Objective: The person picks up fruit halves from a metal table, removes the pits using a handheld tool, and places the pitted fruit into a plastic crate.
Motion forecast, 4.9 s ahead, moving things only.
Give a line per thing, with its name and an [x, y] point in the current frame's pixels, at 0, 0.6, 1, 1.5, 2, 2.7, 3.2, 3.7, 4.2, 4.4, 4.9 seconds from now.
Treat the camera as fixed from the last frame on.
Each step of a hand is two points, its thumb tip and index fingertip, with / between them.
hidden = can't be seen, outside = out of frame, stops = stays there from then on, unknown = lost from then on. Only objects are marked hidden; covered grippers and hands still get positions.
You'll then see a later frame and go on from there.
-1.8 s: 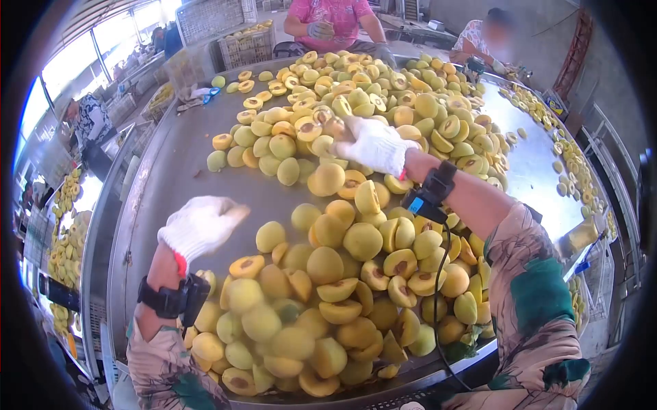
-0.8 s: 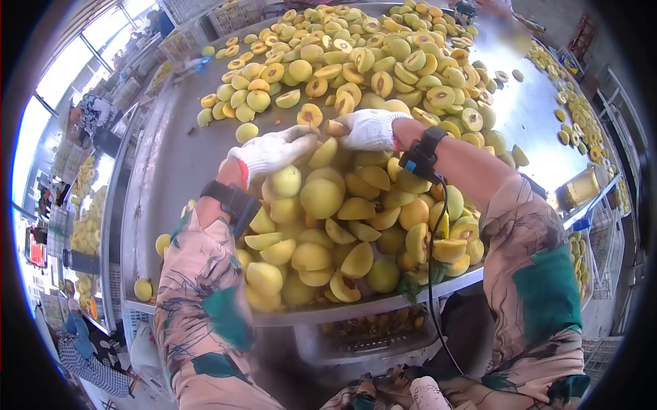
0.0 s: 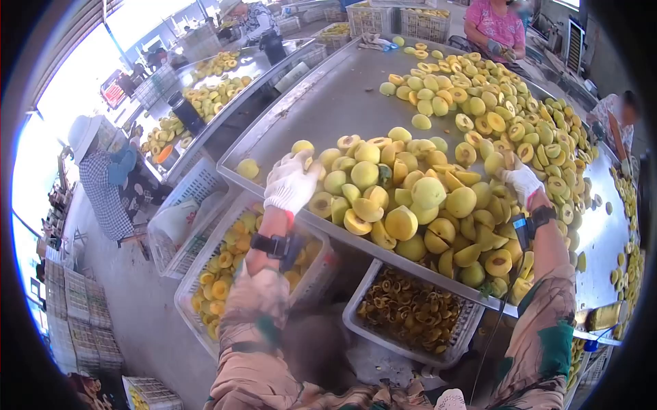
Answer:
wooden-handled pitting tool: [508, 161] [313, 97] [296, 133] [296, 152] [354, 82] [564, 207] [532, 244] [444, 384] [453, 343] [483, 321] [441, 324]
heap of peach halves: [421, 200] [378, 196] [448, 212] stops
yellow-green peach half: [302, 150] [303, 112] [261, 132] [261, 132] [305, 127] [250, 149] stops
golden peach half: hidden [302, 153] [302, 153] [302, 164] [341, 107] [541, 223] hidden hidden hidden hidden hidden
yellow peach half with dark pit: hidden hidden hidden hidden [303, 149] [307, 154] [349, 180] [432, 347] [428, 341] [428, 314] [434, 311]
left hand: [323, 164]/[311, 154] [317, 182]/[310, 165] [296, 170]/[301, 173] [269, 127]/[271, 134] [306, 111]/[299, 111] [310, 160]/[303, 145] [314, 164]/[360, 165] [414, 335]/[453, 339] [420, 329]/[448, 327] [418, 300]/[441, 300] [426, 290]/[446, 296]
right hand: [497, 171]/[498, 158] [306, 116]/[310, 105] [298, 144]/[304, 133] [307, 166]/[307, 154] [343, 102]/[353, 91] [551, 224]/[557, 201] [518, 254]/[536, 235] [428, 403]/[423, 386] [441, 362]/[460, 332] [469, 339]/[467, 318] [431, 340]/[433, 333]

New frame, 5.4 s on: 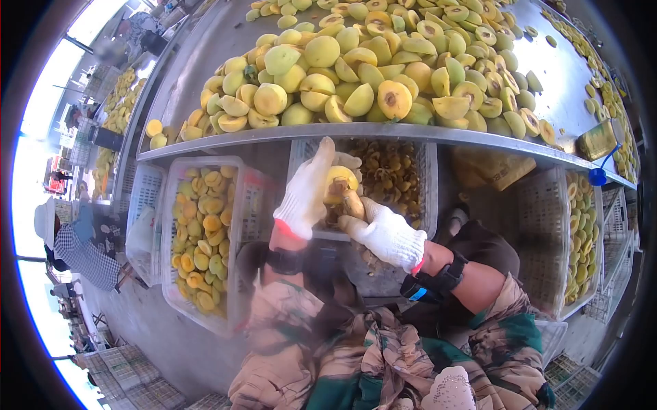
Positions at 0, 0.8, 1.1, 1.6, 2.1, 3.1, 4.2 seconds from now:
wooden-handled pitting tool: [350, 201] [340, 212] [346, 206] [375, 194] [382, 181] [389, 170] [379, 168]
yellow peach half with dark pit: [340, 183] [349, 187] [318, 191] hidden hidden hidden hidden
left hand: [318, 140]/[349, 157] [315, 154]/[349, 171] [281, 168]/[320, 173] [184, 153]/[169, 148] [283, 103]/[261, 79] [146, 131]/[147, 126] [159, 103]/[168, 98]
right hand: [339, 221]/[344, 216] [355, 219]/[351, 240] [361, 215]/[360, 234] [372, 208]/[372, 224] [372, 198]/[365, 198] [374, 191]/[376, 192] [365, 189]/[368, 188]

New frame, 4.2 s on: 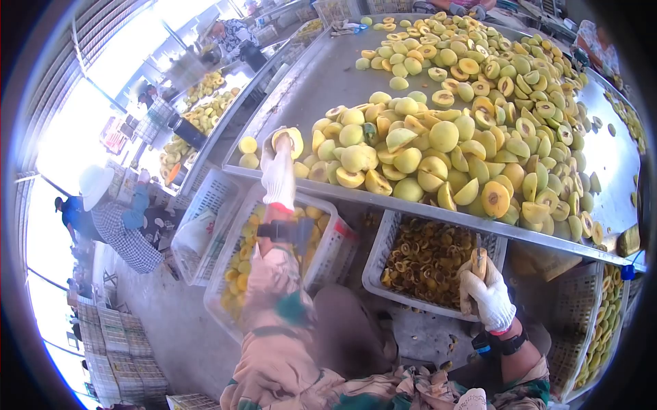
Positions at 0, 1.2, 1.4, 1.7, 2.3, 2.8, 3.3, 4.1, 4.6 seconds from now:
wooden-handled pitting tool: [478, 260] [453, 284] [461, 284] [458, 292] [456, 278] [446, 258] [450, 264] [474, 275] [465, 288]
yellow peach half: [287, 142] [455, 261] [452, 260] [452, 267] hidden hidden hidden hidden hidden
green-skinned peach half: hidden [289, 138] [289, 138] [289, 138] [289, 138] [294, 135] [338, 158] [477, 263] [467, 272]
left hand: [283, 134]/[288, 130] [460, 223]/[461, 254] [438, 222]/[462, 241] [449, 226]/[465, 254] [259, 201]/[253, 202] [296, 138]/[287, 125] [304, 140]/[339, 136] [461, 244]/[472, 233] [467, 236]/[476, 252]
right hand: [465, 276]/[464, 273] [442, 303]/[437, 293] [451, 298]/[445, 302] [455, 305]/[459, 316] [449, 294]/[450, 302] [440, 272]/[439, 281] [436, 282]/[438, 281] [464, 291]/[466, 281] [455, 306]/[448, 304]

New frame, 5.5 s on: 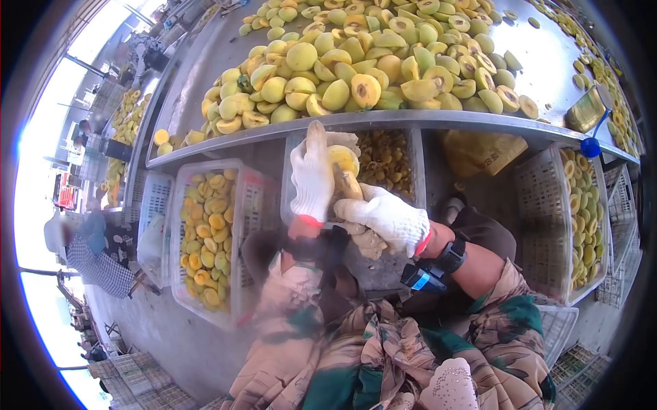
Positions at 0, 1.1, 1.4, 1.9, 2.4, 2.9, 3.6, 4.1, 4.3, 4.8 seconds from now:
wooden-handled pitting tool: [350, 186] [352, 189] [354, 190] [351, 191] [355, 178] [352, 185] [327, 194] [336, 188] [342, 180] [339, 176]
green-skinned peach half: [343, 162] [345, 163] [348, 164] [350, 168] [320, 170] [205, 249] [224, 294] hidden hidden hidden
pale yellow peach half: hidden hidden hidden hidden hidden hidden [230, 107] [230, 107] [231, 107] [237, 131]
left hand: [316, 123]/[351, 143] [313, 125]/[351, 141] [320, 123]/[352, 142] [327, 125]/[363, 145] [291, 142]/[326, 149] [204, 252]/[196, 243] [232, 305]/[219, 293] [205, 257]/[193, 253] [218, 121]/[206, 112] [197, 120]/[238, 103]
right hand: [340, 209]/[342, 212] [339, 211]/[342, 210] [341, 215]/[344, 218] [339, 213]/[345, 222] [347, 200]/[359, 206] [346, 204]/[354, 203] [320, 215]/[333, 214] [327, 209]/[339, 209] [333, 202]/[344, 203] [327, 197]/[336, 197]

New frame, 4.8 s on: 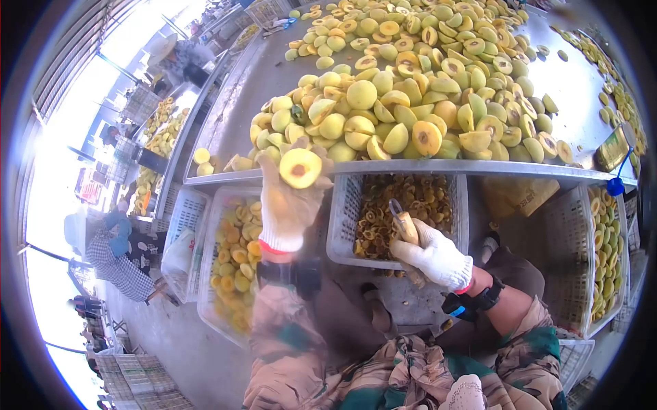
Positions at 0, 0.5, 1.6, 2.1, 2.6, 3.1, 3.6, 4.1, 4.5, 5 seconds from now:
wooden-handled pitting tool: [404, 224] [402, 221] [419, 228] [432, 215] [413, 227] [417, 218] [412, 225] [421, 219] [405, 228] [398, 232]
pale yellow peach half: [300, 168] [385, 198] hidden hidden hidden hidden hidden hidden hidden hidden
pale yellow peach half: hidden hidden hidden [298, 139] [356, 187] [406, 201] [402, 208] [393, 203] [373, 213] [385, 219]
left hand: [262, 154]/[306, 141] [359, 175]/[395, 179] [212, 281]/[203, 286] [306, 146]/[283, 144] [316, 172]/[356, 160] [377, 178]/[407, 177] [373, 181]/[405, 185] [350, 188]/[394, 181] [340, 192]/[379, 187] [356, 186]/[393, 199]
right hand: [394, 245]/[398, 244] [397, 243]/[396, 234] [411, 247]/[417, 250] [419, 234]/[423, 235] [404, 248]/[403, 247] [411, 236]/[411, 226] [409, 242]/[413, 230] [417, 240]/[416, 238] [403, 250]/[400, 243] [397, 249]/[407, 241]

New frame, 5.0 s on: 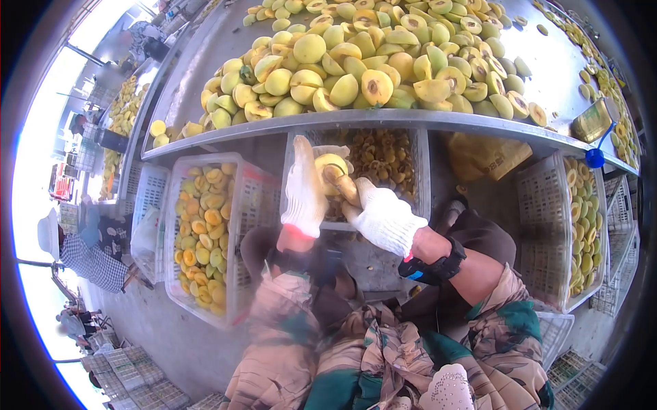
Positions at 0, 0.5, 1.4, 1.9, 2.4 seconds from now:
wooden-handled pitting tool: [346, 188] [350, 180] [342, 196] [372, 181] [446, 121]
left hand: [295, 137]/[339, 152] [289, 137]/[331, 139] [315, 136]/[350, 154] [193, 203]/[185, 205] [367, 90]/[378, 70]
right hand: [344, 206]/[357, 197] [343, 209]/[345, 211] [346, 211]/[357, 220] [362, 205]/[370, 211] [431, 140]/[423, 149]

